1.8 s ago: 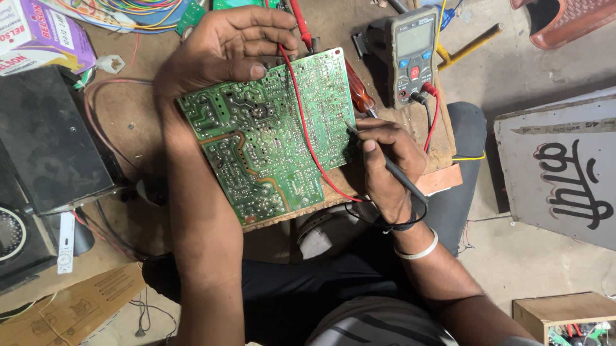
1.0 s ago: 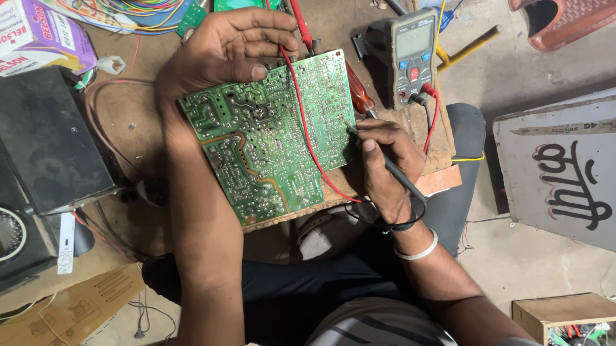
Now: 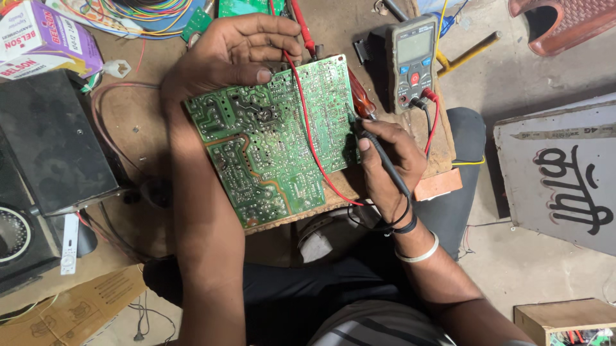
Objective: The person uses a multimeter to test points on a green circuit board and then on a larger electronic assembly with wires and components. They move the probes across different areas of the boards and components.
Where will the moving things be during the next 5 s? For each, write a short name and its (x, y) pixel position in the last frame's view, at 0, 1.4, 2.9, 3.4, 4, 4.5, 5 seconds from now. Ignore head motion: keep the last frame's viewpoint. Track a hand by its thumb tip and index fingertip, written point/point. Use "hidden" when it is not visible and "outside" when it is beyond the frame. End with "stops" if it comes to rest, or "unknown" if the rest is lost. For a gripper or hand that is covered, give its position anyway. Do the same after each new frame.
large green circuit board with components and wires: (275, 141) (276, 140) (275, 141) (276, 141) (280, 142) (305, 143) (305, 143)
black multimeter probe: (386, 161) (390, 163) (388, 165) (391, 164) (392, 166) (421, 177) (357, 258)
left hand: (265, 80)/(297, 31) (268, 79)/(299, 31) (267, 81)/(298, 33) (267, 80)/(299, 32) (272, 78)/(298, 26) (218, 86)/(211, 48) (131, 269)/(125, 229)
right hand: (363, 139)/(368, 125) (364, 141)/(367, 131) (363, 141)/(366, 133) (363, 142)/(366, 133) (369, 146)/(371, 134) (399, 157)/(398, 143) (330, 275)/(320, 283)

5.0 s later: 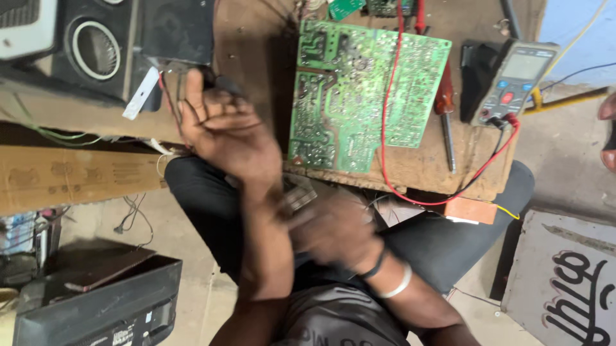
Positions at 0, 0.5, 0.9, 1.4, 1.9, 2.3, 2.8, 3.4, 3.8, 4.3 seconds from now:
large green circuit board with components and wires: (364, 94) (364, 94) (364, 94) (353, 95) (350, 139) (327, 132) (320, 155) (316, 157) (307, 156) (309, 155)
black multimeter probe: (358, 206) (268, 246) (340, 187) (406, 129) (448, 190) (428, 166) (428, 127) (409, 69) (489, 173) (447, 210)
left hand: (174, 108)/(188, 71) (130, 131)/(146, 94) (244, 103)/(240, 77) (304, 159)/(295, 116) (279, 178)/(309, 148) (289, 151)/(312, 93) (300, 181)/(322, 120) (308, 186)/(315, 102) (350, 183)/(320, 107) (352, 174)/(325, 96)
right hand: (324, 213)/(313, 215) (252, 244)/(246, 234) (319, 164)/(326, 153) (383, 112)/(414, 86) (404, 162)/(444, 146) (365, 155)/(423, 121) (349, 135)/(404, 89) (357, 76)/(368, 69) (545, 171)/(465, 150) (400, 205)/(414, 189)

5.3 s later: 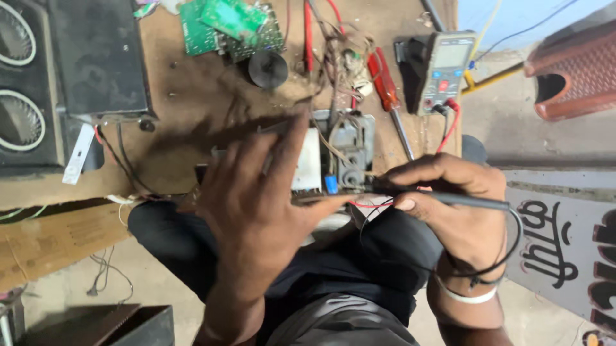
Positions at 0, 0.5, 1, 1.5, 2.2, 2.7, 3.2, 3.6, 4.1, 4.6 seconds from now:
large green circuit board with components and wires: (291, 161) (290, 141) (286, 150) (274, 153) (269, 154) (268, 153) (265, 154) (265, 153) (270, 149) (269, 143)
black multimeter probe: (445, 197) (465, 165) (456, 176) (432, 207) (429, 183) (425, 201) (421, 199) (422, 195) (423, 187) (423, 187)
left hand: (355, 198)/(305, 109) (351, 178)/(305, 79) (347, 182)/(298, 104) (348, 185)/(291, 108) (349, 181)/(293, 109) (347, 181)/(293, 112) (342, 183)/(290, 116) (342, 184)/(289, 115) (342, 180)/(291, 108) (343, 179)/(289, 102)
right hand: (396, 197)/(399, 178) (432, 174)/(416, 138) (403, 191)/(402, 166) (363, 199)/(369, 178) (364, 193)/(366, 172) (360, 198)/(369, 182) (355, 200)/(365, 181) (358, 200)/(367, 180) (365, 196)/(369, 178) (363, 190)/(369, 170)

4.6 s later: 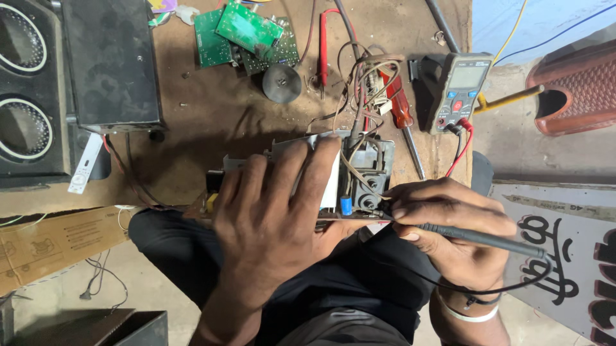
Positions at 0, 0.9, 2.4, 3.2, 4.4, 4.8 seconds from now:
large green circuit board with components and wires: (302, 181) (300, 184) (298, 194) (299, 190) (305, 200) (305, 201)
black multimeter probe: (462, 234) (459, 230) (464, 235) (483, 248) (525, 291) (422, 257)
left hand: (375, 219)/(327, 142) (376, 217)/(331, 145) (368, 221)/(323, 161) (371, 221)/(325, 153) (377, 224)/(329, 157) (379, 226)/(330, 156)
right hand: (397, 231)/(402, 209) (398, 239)/(401, 216) (407, 238)/(408, 219) (434, 241)/(429, 226) (480, 254)/(471, 228) (378, 228)/(398, 223)

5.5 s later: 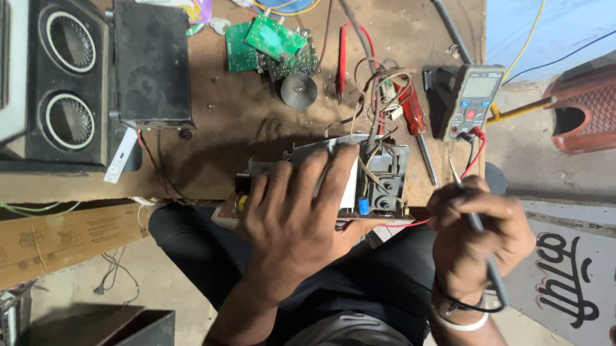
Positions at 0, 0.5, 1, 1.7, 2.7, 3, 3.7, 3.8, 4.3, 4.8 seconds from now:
black multimeter probe: (480, 238) (449, 260) (442, 239) (435, 229) (434, 235) (435, 229) (430, 232) (438, 241) (434, 230) (431, 223)
left hand: (387, 212)/(347, 143) (384, 209)/(350, 143) (375, 215)/(346, 150) (380, 214)/(346, 154) (376, 216)/(347, 150) (380, 215)/(347, 152) (377, 214)/(349, 154) (380, 217)/(351, 155) (382, 212)/(350, 148) (383, 216)/(349, 150)
right hand: (489, 232)/(455, 207) (418, 258)/(436, 246) (405, 232)/(415, 217) (411, 228)/(409, 221) (406, 233)/(407, 220) (420, 234)/(407, 222) (406, 235)/(403, 223) (410, 240)/(409, 227) (415, 237)/(407, 224) (423, 236)/(410, 224)

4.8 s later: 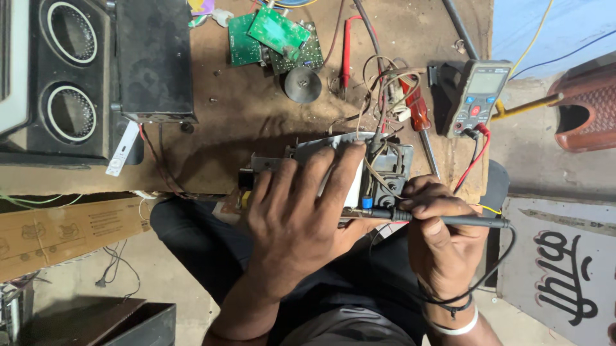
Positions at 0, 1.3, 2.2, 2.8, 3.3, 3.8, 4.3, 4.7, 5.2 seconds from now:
black multimeter probe: (435, 218) (457, 249) (440, 231) (449, 246) (444, 250) (446, 257) (449, 258) (442, 270) (452, 286)
left hand: (389, 211)/(356, 145) (374, 207)/(354, 146) (386, 212)/(353, 146) (378, 206)/(356, 144) (370, 217)/(358, 142) (373, 214)/(357, 145) (370, 218)/(356, 146) (387, 206)/(358, 144) (386, 214)/(362, 151)
right hand: (427, 231)/(415, 220) (430, 254)/(430, 229) (418, 239)/(417, 223) (410, 247)/(418, 230) (402, 243)/(412, 227) (412, 245)/(421, 232) (415, 252)/(420, 233) (397, 249)/(410, 238) (406, 261)/(414, 247)

